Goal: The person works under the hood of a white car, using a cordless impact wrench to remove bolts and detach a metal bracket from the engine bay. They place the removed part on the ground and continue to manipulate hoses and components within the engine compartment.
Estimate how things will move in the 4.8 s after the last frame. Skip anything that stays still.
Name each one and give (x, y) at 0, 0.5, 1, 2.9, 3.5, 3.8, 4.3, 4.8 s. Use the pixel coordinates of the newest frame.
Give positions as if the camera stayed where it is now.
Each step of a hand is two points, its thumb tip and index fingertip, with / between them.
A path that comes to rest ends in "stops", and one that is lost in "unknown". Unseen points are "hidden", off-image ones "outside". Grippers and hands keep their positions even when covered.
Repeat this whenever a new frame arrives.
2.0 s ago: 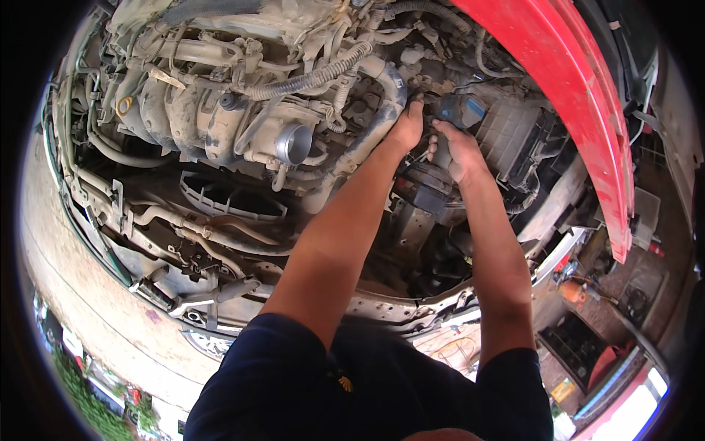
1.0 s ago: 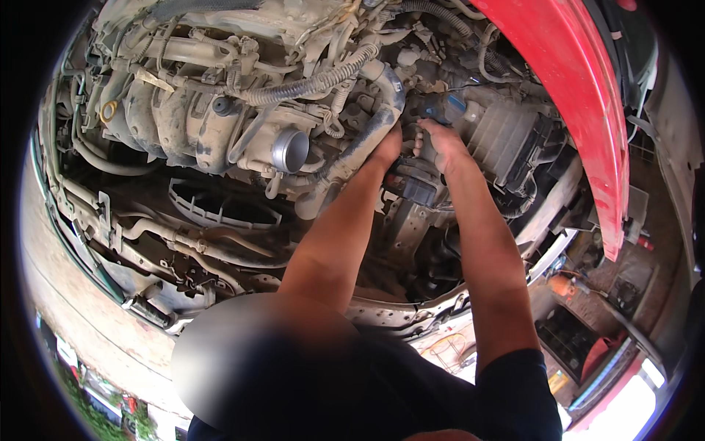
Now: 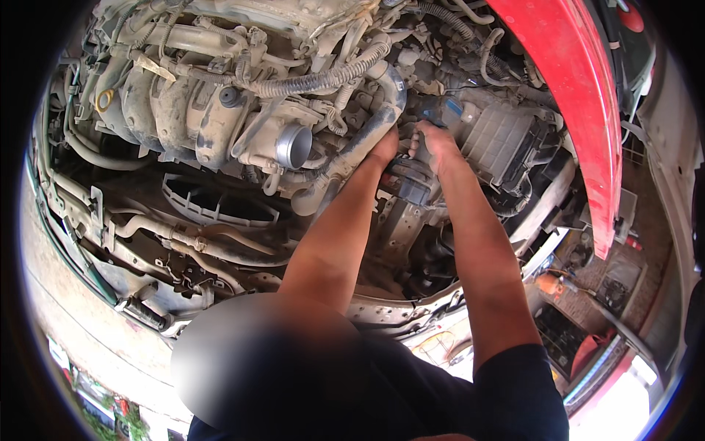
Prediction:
cordless impact wrench: (426, 147) (425, 147) (422, 145) (419, 176) (410, 169) stops
left hand: (389, 129)/(389, 116) (389, 121)/(387, 116) (397, 113)/(390, 111) (390, 135)/(388, 126) (385, 131)/(382, 120) (384, 139)/(385, 122) (388, 137)/(386, 123) (389, 135)/(386, 126)
right hand: (415, 122)/(413, 128) (415, 122)/(414, 127) (416, 121)/(414, 125) (408, 160)/(408, 163) (399, 153)/(397, 156) stops

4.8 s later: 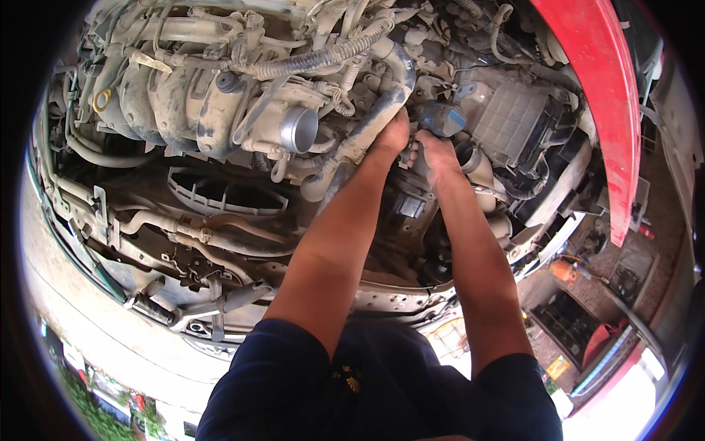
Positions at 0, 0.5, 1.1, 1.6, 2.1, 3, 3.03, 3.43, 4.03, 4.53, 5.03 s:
cordless impact wrench: (426, 149) (428, 149) (429, 153) (433, 160) (455, 185) (353, 396) (345, 395) (304, 364) (316, 368) stops
metal mounting bracket: (433, 86) (433, 86) (433, 86) (433, 86) (433, 86) (433, 86) (433, 86) (433, 86) (433, 86) (419, 97) (420, 102)
left hand: (401, 119)/(397, 109) (402, 116)/(395, 107) (403, 112)/(394, 106) (396, 119)/(394, 111) (396, 112)/(392, 106) (348, 398)/(308, 341) (334, 393)/(301, 342) (265, 348)/(247, 328) (210, 343)/(209, 330) (238, 335)/(243, 333) (247, 331)/(244, 324)
right hand: (415, 133)/(414, 138) (414, 133)/(414, 136) (416, 137)/(417, 139) (421, 144)/(421, 146) (446, 170)/(442, 167) (368, 362)/(357, 349) (359, 364)/(342, 351) (302, 339)/(285, 318) (413, 242)/(421, 217) (434, 112)/(435, 108) (438, 111)/(438, 107)

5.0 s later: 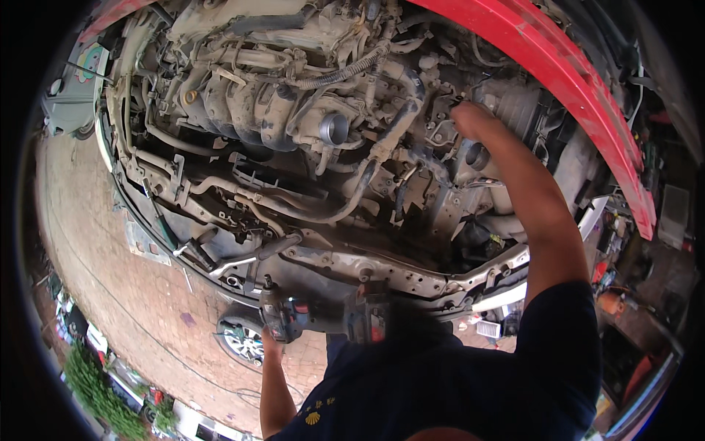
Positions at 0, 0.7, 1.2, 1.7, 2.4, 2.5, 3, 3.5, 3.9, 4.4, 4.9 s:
metal mounting bracket: (444, 119) (422, 253) (268, 339) (254, 338) (262, 349) (262, 349) (264, 354) (273, 354) (207, 299) (137, 191) (149, 179)
left hand: (282, 325)/(281, 319) (249, 306)/(255, 303) (267, 345)/(253, 303) (253, 349)/(259, 308) (266, 360)/(258, 318) (266, 359)/(258, 318) (255, 359)/(258, 321) (271, 344)/(267, 322) (197, 302)/(199, 290) (139, 188)/(144, 192) (145, 185)/(143, 186)
right hand: (460, 125)/(461, 123) (446, 274)/(458, 268) (308, 360)/(304, 359) (284, 358)/(282, 356) (292, 368)/(291, 367) (293, 371)/(292, 370) (293, 371)/(292, 371) (294, 367)/(298, 367) (245, 365)/(222, 356) (395, 311)/(391, 294) (412, 307)/(412, 291)

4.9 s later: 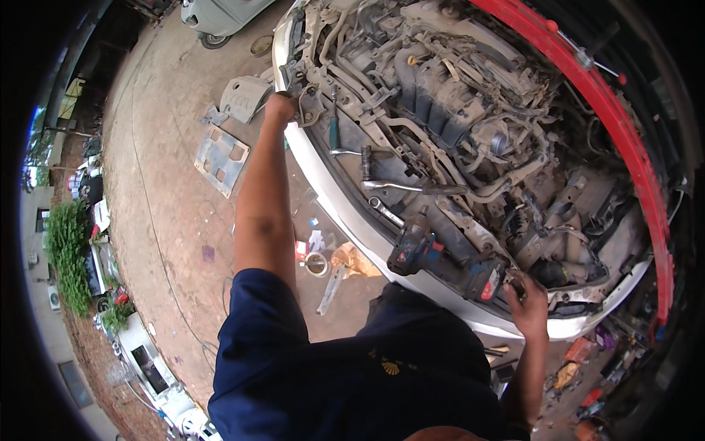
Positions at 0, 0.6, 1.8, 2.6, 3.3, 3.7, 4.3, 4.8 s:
taped wiring harness: hidden (525, 196) (520, 214) (516, 215) stops
left hand: (296, 98)/(288, 100) (266, 97)/(269, 101) (527, 201)/(528, 183) (530, 210)/(529, 199) (532, 209)/(535, 203) (532, 201)/(536, 180) (525, 207)/(526, 184) (530, 217)/(521, 205)
right hand: (507, 287)/(510, 274) (511, 300)/(518, 288) (566, 303)/(572, 296) (565, 306)/(569, 299) (564, 307)/(568, 302) stops

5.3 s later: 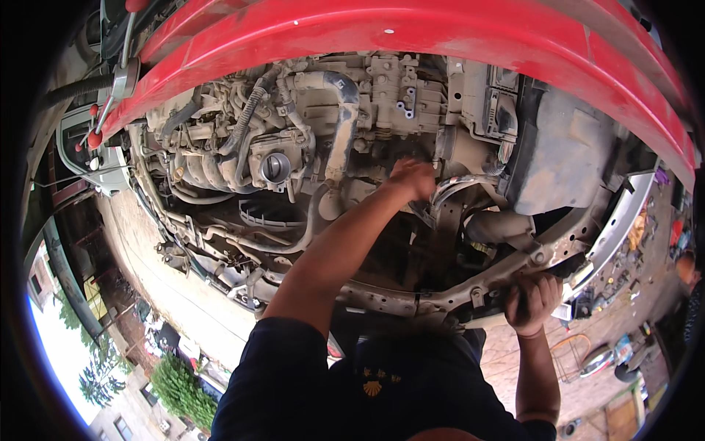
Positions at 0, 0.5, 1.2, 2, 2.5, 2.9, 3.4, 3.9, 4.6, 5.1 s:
cordless impact wrench: (283, 330) (283, 330) (283, 330) (283, 330) (283, 330) (283, 330) (283, 330) (283, 330) (283, 330) (310, 304)
taped wiring harness: (419, 198) (423, 191) (397, 155) (397, 155) (397, 155) (397, 155) (397, 155) (397, 155) (397, 155) hidden
left hand: (428, 185)/(425, 181) (433, 172)/(428, 165) (299, 269)/(300, 250) (332, 341)/(318, 316) (339, 332)/(328, 310) (338, 333)/(329, 310) (338, 332)/(327, 309) (332, 324)/(322, 304) (247, 322)/(241, 311) (282, 318)/(292, 312)
right hand: (516, 285)/(520, 276) (519, 286)/(522, 277) (519, 272)/(523, 267) (421, 34)/(420, 37) (411, 15)/(407, 16) (405, 8)/(399, 9) (398, 33)/(393, 30) (410, 179)/(407, 163) (361, 360)/(352, 342) (323, 311)/(303, 290)

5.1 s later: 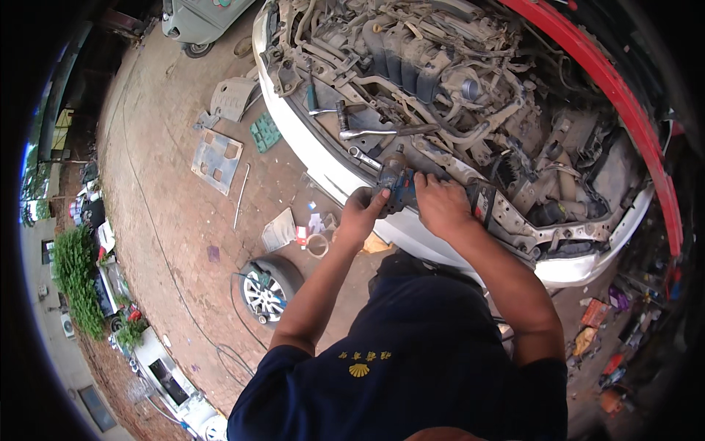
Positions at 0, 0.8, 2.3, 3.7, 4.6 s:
cordless impact wrench: (424, 193) (510, 291) (430, 349) (448, 315) (448, 315)
dark deep socket: (343, 116) (338, 111) (441, 331) (461, 309) hidden
left hand: (385, 191)/(381, 200) (352, 115)/(346, 119) (436, 319)/(430, 317) (408, 254)/(410, 248) (465, 299)/(464, 295)
right hand: (425, 209)/(423, 179) (499, 314)/(526, 287) (428, 346)/(431, 343) (388, 343)/(388, 347) (318, 356)/(312, 354)

